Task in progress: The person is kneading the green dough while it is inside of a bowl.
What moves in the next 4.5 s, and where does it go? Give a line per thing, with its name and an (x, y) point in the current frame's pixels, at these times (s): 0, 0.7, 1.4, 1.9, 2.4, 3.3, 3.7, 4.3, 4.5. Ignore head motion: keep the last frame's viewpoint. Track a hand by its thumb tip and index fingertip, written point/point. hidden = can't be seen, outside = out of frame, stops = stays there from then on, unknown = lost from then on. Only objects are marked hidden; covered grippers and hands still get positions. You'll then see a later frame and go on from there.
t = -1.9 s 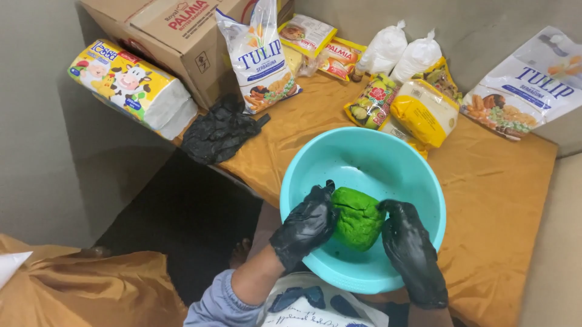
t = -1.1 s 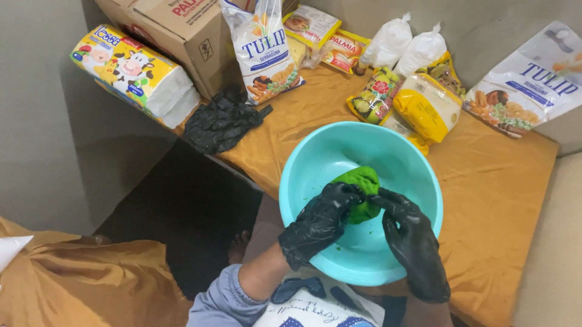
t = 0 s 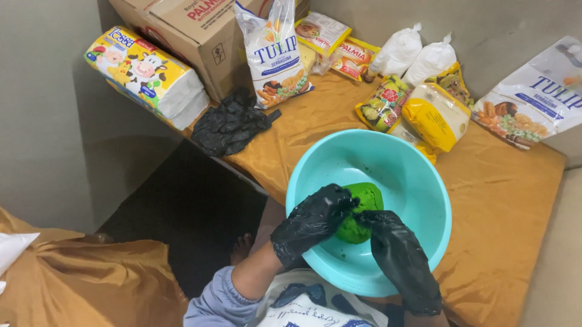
left hand: (350, 208)/(355, 198) (342, 205)/(353, 182) (348, 220)/(361, 204) (337, 236)/(348, 223) (345, 237)/(357, 235) (344, 218)/(347, 191) (350, 213)/(361, 196) (349, 215)/(357, 202) (338, 217)/(348, 207)
right hand: (375, 230)/(359, 221) (391, 223)/(390, 188) (386, 245)/(377, 219) (374, 243)/(360, 229) (381, 233)/(365, 220) (392, 226)/(378, 211) (378, 230)/(358, 209) (387, 225)/(372, 213) (390, 224)/(374, 207)

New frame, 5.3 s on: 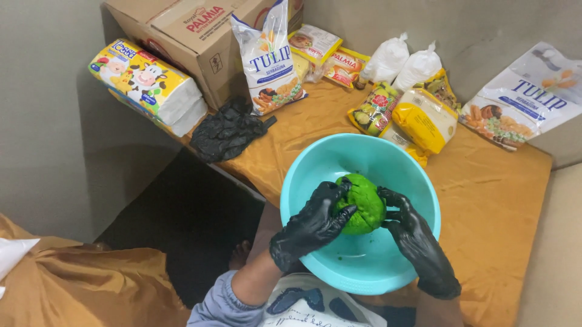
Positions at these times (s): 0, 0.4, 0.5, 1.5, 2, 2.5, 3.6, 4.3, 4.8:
green dough ball: (359, 204) (356, 211) (354, 214) (356, 217) (371, 206) (364, 207) (358, 214) (357, 213) (352, 211)
left hand: (351, 211)/(348, 191) (346, 218)/(357, 191) (337, 218)/(359, 190) (338, 209)/(332, 182) (355, 204)/(352, 192) (340, 224)/(362, 213) (346, 215)/(336, 191) (341, 215)/(332, 193) (344, 222)/(348, 205)
right hand: (389, 223)/(376, 191) (388, 226)/(369, 202) (388, 225)/(365, 207) (396, 232)/(374, 223) (399, 225)/(388, 200) (388, 227)/(375, 216) (385, 215)/(380, 187) (381, 231)/(373, 208) (376, 241)/(363, 219)

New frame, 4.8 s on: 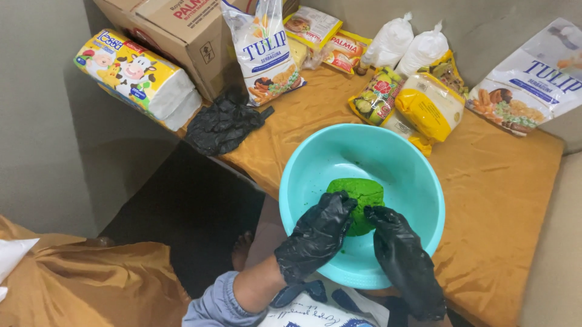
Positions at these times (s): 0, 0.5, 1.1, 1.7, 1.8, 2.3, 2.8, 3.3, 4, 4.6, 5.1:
left hand: (347, 217)/(351, 200) (354, 210)/(347, 207) (334, 207)/(327, 182) (345, 199)/(358, 173) (342, 195)/(357, 177) (356, 211)/(355, 198) (353, 227)/(351, 209) (338, 227)/(348, 218) (353, 208)/(344, 189) (344, 207)/(343, 197) (335, 223)/(343, 207)
right hand: (380, 235)/(367, 212) (373, 238)/(360, 229) (395, 211)/(382, 203) (384, 238)/(374, 212) (369, 235)/(358, 208) (392, 230)/(380, 212) (378, 224)/(368, 217) (379, 232)/(367, 229) (382, 213)/(372, 184) (381, 230)/(371, 216) (390, 227)/(371, 208)

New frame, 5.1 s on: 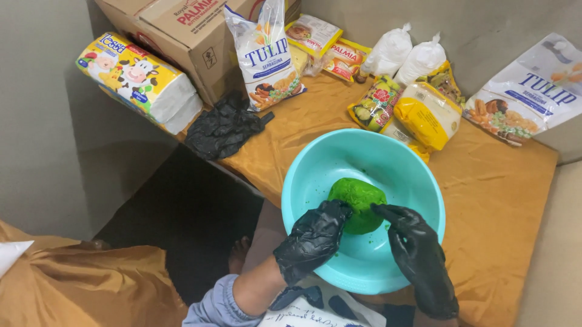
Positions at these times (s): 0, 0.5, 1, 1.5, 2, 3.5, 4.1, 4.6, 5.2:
green dough ball: (357, 205) (357, 206) (359, 209) (359, 212) (371, 200) (357, 217) (365, 212) (369, 201) (364, 205)
left hand: (338, 223)/(346, 207) (339, 226)/(354, 218) (345, 213)/(349, 207) (348, 210)/(344, 183) (346, 216)/(357, 186) (351, 221)/(356, 208) (351, 209)/(357, 185) (350, 211)/(361, 191) (352, 224)/(359, 215)
right hand: (392, 227)/(373, 209) (384, 230)/(365, 211) (380, 228)/(364, 213) (384, 220)/(375, 193) (399, 233)/(398, 205) (389, 225)/(378, 217) (387, 230)/(384, 199) (395, 232)/(382, 204) (399, 227)/(382, 207)

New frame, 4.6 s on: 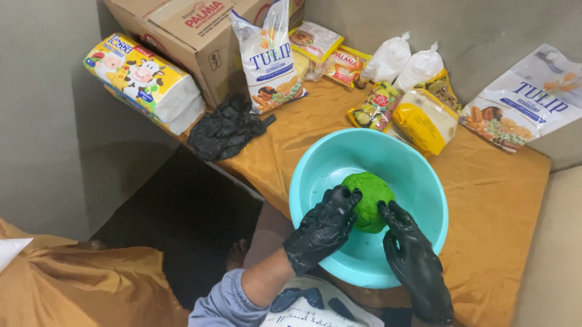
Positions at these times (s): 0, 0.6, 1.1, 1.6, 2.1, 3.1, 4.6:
green dough ball: (367, 202) (363, 206) (359, 216) (360, 223) (362, 203) (356, 209) (360, 208)
left hand: (349, 212)/(359, 192) (351, 224)/(357, 216) (348, 222)/(358, 214) (357, 224)/(346, 192) (350, 211)/(355, 193) (344, 223)/(350, 212) (344, 207)/(344, 188)
right hand: (392, 233)/(380, 205) (396, 228)/(380, 208) (389, 223)/(383, 215) (389, 223)/(382, 197) (395, 226)/(378, 212) (384, 240)/(366, 223) (373, 236)/(364, 223)

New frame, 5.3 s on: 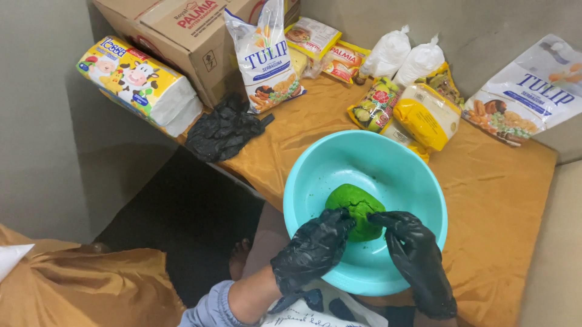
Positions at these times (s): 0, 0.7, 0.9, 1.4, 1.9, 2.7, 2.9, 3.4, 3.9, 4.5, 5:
left hand: (341, 234)/(350, 219) (347, 221)/(347, 204) (348, 222)/(345, 210) (340, 207)/(340, 189) (349, 210)/(367, 193) (351, 207)/(344, 197) (340, 215)/(347, 200) (334, 210)/(348, 205) (338, 205)/(335, 184) (351, 212)/(369, 202) (342, 219)/(361, 214)
right hand: (389, 229)/(372, 217) (376, 230)/(369, 217) (364, 236)/(362, 215) (385, 218)/(371, 199) (393, 219)/(381, 208) (382, 227)/(363, 215) (382, 224)/(367, 213) (383, 227)/(363, 214) (382, 227)/(374, 196) (394, 228)/(380, 215) (389, 228)/(376, 214)

